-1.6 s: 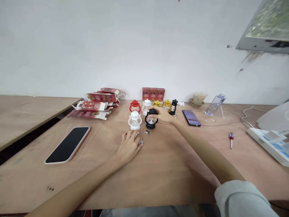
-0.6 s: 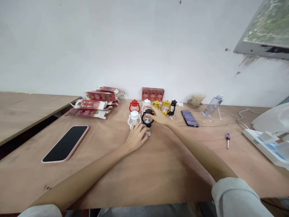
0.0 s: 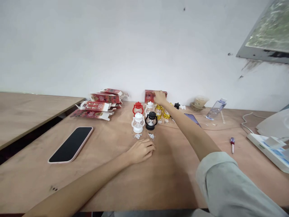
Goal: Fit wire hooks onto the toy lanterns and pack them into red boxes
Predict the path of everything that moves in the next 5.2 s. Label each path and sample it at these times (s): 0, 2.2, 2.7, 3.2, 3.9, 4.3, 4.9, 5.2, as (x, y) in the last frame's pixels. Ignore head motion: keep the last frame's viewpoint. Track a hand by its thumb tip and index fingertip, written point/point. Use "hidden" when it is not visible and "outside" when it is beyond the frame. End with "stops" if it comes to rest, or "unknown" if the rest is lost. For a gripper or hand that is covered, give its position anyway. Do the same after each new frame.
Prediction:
red lantern box: (163, 98) (171, 133) (171, 134) (174, 135) (152, 140) (144, 142) stops
right hand: (155, 97)/(153, 93) (166, 127)/(163, 119) (177, 128)/(165, 124) (183, 135)/(175, 128) (169, 146)/(168, 135) (168, 145)/(168, 140) (164, 144)/(158, 138) (163, 141)/(165, 148)

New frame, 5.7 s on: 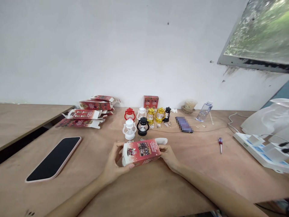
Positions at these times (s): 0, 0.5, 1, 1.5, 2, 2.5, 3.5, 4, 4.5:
red lantern box: (141, 152) (104, 131) (88, 123) (133, 115) (145, 101) (145, 100) (145, 111) (149, 123) (149, 118)
bronze toy lantern: hidden (161, 133) (156, 127) (157, 130) (157, 130) (157, 130) (157, 130) hidden hidden
left hand: (134, 162)/(126, 148) (91, 132)/(87, 125) (82, 130)/(99, 126) (130, 123)/(122, 103) (145, 110)/(139, 91) (142, 113)/(134, 96) (139, 114)/(140, 106) (121, 111)/(121, 117) (116, 100)/(125, 108)
right hand: (152, 152)/(152, 153) (172, 124)/(170, 125) (155, 118)/(156, 118) (166, 106)/(165, 88) (151, 107)/(151, 92) (151, 108)/(146, 95) (152, 113)/(140, 95) (150, 122)/(145, 119) (157, 104)/(160, 108)

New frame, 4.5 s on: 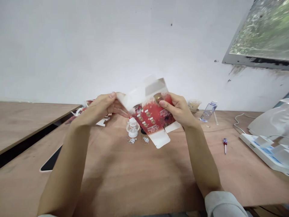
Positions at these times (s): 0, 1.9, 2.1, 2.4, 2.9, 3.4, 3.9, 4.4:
red lantern box: (152, 113) (105, 99) stops
bronze toy lantern: hidden (158, 128) (155, 132) (145, 146) (139, 143) (140, 144) (140, 144) (142, 149)
gold wire hook: hidden hidden hidden hidden (147, 144) (148, 145) (156, 138) (156, 145)
left hand: (122, 97)/(129, 105) (102, 104)/(98, 101) (131, 145)/(128, 139) (145, 153)/(140, 148) (141, 155)/(131, 148) (141, 154)/(131, 147) (138, 150)/(133, 145) (138, 150)/(134, 149)
right hand: (160, 101)/(162, 106) (158, 129)/(158, 120) (156, 132)/(160, 123) (150, 146)/(154, 134) (144, 159)/(144, 149) (146, 151)/(146, 146) (156, 140)/(158, 150) (153, 147)/(154, 151)

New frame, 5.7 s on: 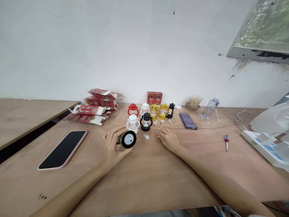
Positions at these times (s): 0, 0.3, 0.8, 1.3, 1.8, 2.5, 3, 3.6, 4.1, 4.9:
bronze toy lantern: (126, 139) (132, 144) (138, 153) (139, 155) (135, 146) (136, 147) (136, 146) (136, 152) stops
gold wire hook: (160, 128) (158, 136) stops
small white battery cover: (129, 139) (134, 143) (142, 154) (140, 150) (138, 146) (139, 147) (139, 146) (140, 152) stops
left hand: (131, 142)/(127, 131) (135, 147)/(133, 137) (142, 156)/(141, 145) (143, 156)/(141, 147) (136, 148)/(135, 140) (138, 149)/(136, 141) (137, 147)/(136, 140) (140, 154)/(138, 145) (140, 156)/(137, 146) (142, 155)/(137, 147)
right hand: (159, 135)/(159, 137) (160, 139)/(158, 138) (144, 160)/(144, 157) (146, 158)/(145, 159) (161, 136)/(161, 137) (145, 143)/(151, 139) (147, 142)/(148, 143) (141, 148)/(142, 151) (142, 148)/(142, 152) (145, 149)/(144, 151)

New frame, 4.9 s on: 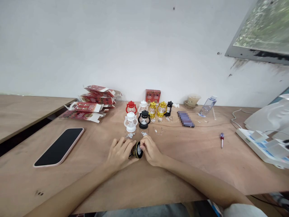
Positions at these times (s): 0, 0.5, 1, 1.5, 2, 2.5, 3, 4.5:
bronze toy lantern: (136, 149) (133, 144) (133, 144) (133, 144) (135, 147) (135, 148) (136, 149) (134, 142)
small white battery cover: (140, 149) (158, 127) (157, 129) (154, 132) stops
left hand: (140, 152)/(135, 144) (138, 148)/(132, 139) (137, 147)/(132, 138) (137, 146)/(132, 138) (138, 150)/(136, 140) (139, 152)/(136, 141) (139, 153)/(137, 142) (136, 144)/(134, 135)
right hand: (142, 146)/(141, 148) (161, 124)/(159, 128) (156, 126)/(155, 124) (153, 131)/(152, 125) (139, 149)/(138, 150) (139, 150)/(140, 151) (139, 151)/(141, 152) (154, 132)/(152, 133)

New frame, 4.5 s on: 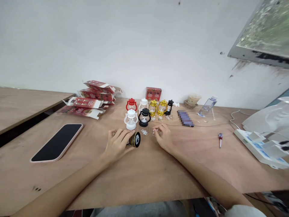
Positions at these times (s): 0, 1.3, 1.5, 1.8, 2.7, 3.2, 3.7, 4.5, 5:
bronze toy lantern: (134, 140) (138, 142) (140, 144) (145, 147) (156, 118) stops
red lantern box: (157, 94) (157, 94) (157, 94) (157, 94) (157, 94) (157, 94) (155, 94) (150, 82) (145, 132)
left hand: (136, 141)/(134, 132) (140, 147)/(148, 146) (142, 151)/(150, 150) (146, 161)/(153, 163) (145, 154)/(149, 153) (160, 160)/(163, 143) (160, 159)/(163, 143) (157, 155)/(162, 147) (131, 136)/(132, 127)
right hand: (154, 130)/(152, 131) (156, 133)/(154, 133) (150, 127)/(149, 129) (147, 147)/(139, 135) (154, 118)/(157, 110) (159, 98)/(159, 94) (152, 95)/(151, 89) (151, 84)/(156, 75) (158, 130)/(161, 119)

